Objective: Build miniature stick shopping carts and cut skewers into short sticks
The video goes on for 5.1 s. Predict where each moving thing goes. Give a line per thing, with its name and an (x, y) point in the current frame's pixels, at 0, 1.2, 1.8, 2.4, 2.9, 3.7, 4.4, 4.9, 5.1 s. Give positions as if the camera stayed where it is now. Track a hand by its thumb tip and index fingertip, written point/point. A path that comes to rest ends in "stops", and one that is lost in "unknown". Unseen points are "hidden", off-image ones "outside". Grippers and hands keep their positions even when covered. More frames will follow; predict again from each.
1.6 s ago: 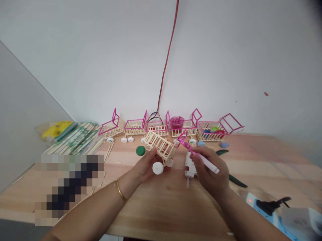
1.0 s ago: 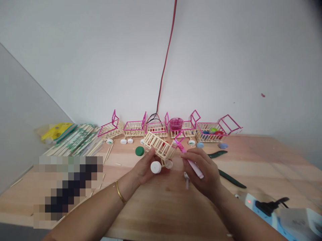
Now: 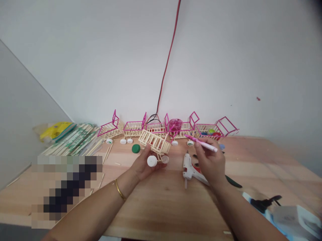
pink and white paint-covered brush: (201, 143) (226, 135) (199, 138) (190, 128) (181, 119) (174, 121) (197, 126) (188, 137) (184, 141)
left hand: (150, 143)/(161, 148) (152, 144)/(163, 149) (152, 144)/(163, 149) (150, 143)/(161, 149) (150, 143)/(161, 148) (150, 143)/(160, 149) (148, 142)/(160, 149) (148, 143)/(165, 151) (148, 143)/(167, 152)
right hand: (197, 144)/(199, 141) (229, 134)/(225, 131) (201, 140)/(198, 136) (194, 128)/(192, 126) (180, 115)/(181, 115) (175, 119)/(176, 121) (198, 125)/(200, 130) unknown

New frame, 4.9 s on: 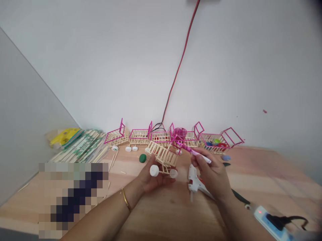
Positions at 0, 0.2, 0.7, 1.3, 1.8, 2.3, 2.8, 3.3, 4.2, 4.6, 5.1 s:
miniature stick shopping cart with bottle-cap wheels: (163, 156) (164, 157) (164, 156) (164, 157) (165, 157) (164, 156) (164, 157) (165, 157) (159, 152) stops
pink and white paint-covered brush: (195, 150) (191, 153) (189, 154) (188, 157) (191, 154) (189, 156) (188, 160) (189, 158) (191, 157) (197, 157) (195, 156)
left hand: (154, 153)/(172, 161) (154, 153)/(173, 163) (154, 153)/(173, 163) (154, 153)/(173, 163) (154, 153)/(174, 165) (154, 153)/(174, 164) (155, 153)/(173, 163) (155, 154)/(174, 164) (155, 154)/(166, 156) stops

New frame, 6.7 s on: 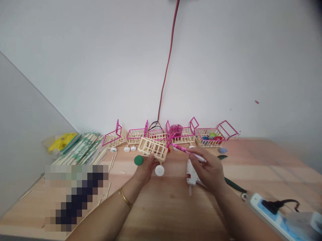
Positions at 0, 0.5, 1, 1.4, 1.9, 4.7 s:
pink and white paint-covered brush: (190, 153) (188, 152) (192, 151) (194, 152) (189, 157) (199, 149)
right hand: (190, 155)/(186, 151) (190, 155)/(186, 150) (193, 152)/(189, 149) (195, 153)/(193, 150) (190, 157)/(186, 155) (198, 149)/(197, 148)

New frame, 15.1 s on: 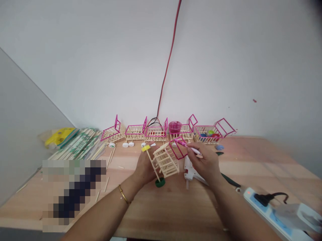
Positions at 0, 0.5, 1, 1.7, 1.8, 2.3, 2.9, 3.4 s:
pink and white paint-covered brush: (190, 148) (190, 147) (192, 147) (200, 139) (200, 139) (192, 137) (193, 140) (192, 140)
right hand: (188, 149)/(186, 146) (189, 149)/(187, 147) (192, 148)/(190, 145) (199, 145)/(195, 140) (198, 146)/(193, 140) (187, 151)/(187, 143) (191, 147)/(188, 142) (191, 147)/(188, 142)

